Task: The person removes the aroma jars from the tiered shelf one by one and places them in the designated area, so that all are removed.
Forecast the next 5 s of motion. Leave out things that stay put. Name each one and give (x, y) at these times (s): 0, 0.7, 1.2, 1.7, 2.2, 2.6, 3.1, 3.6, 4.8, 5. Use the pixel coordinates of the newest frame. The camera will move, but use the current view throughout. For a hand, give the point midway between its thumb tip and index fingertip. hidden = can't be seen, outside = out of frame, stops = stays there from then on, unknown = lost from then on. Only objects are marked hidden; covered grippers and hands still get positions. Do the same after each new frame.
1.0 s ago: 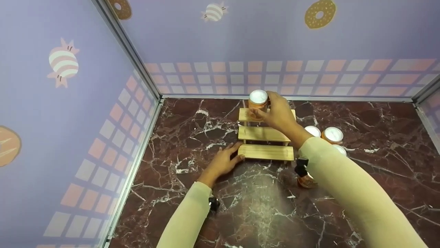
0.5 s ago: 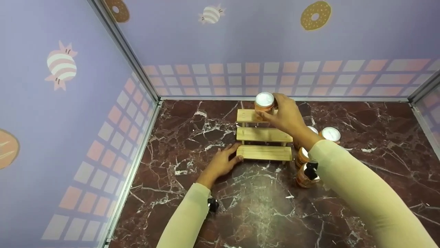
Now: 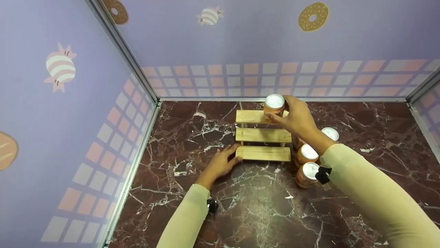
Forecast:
orange jar with white lid: (274, 107) (288, 112) (295, 116) (301, 121) (306, 126) (310, 130) (316, 133) (321, 137) (329, 148) (331, 150)
right hand: (270, 106) (284, 109) (293, 114) (299, 118) (304, 123) (309, 126) (313, 130) (318, 134) (325, 144) (328, 146)

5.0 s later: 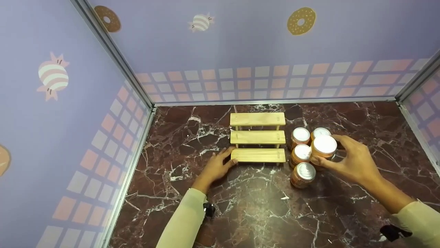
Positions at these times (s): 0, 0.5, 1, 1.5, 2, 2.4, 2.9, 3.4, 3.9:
orange jar with white lid: (323, 149) (328, 153) (333, 158) (336, 163) (333, 170) (330, 173) (327, 175) stops
right hand: (320, 146) (324, 151) (330, 154) (334, 158) (330, 164) (326, 166) (323, 170) stops

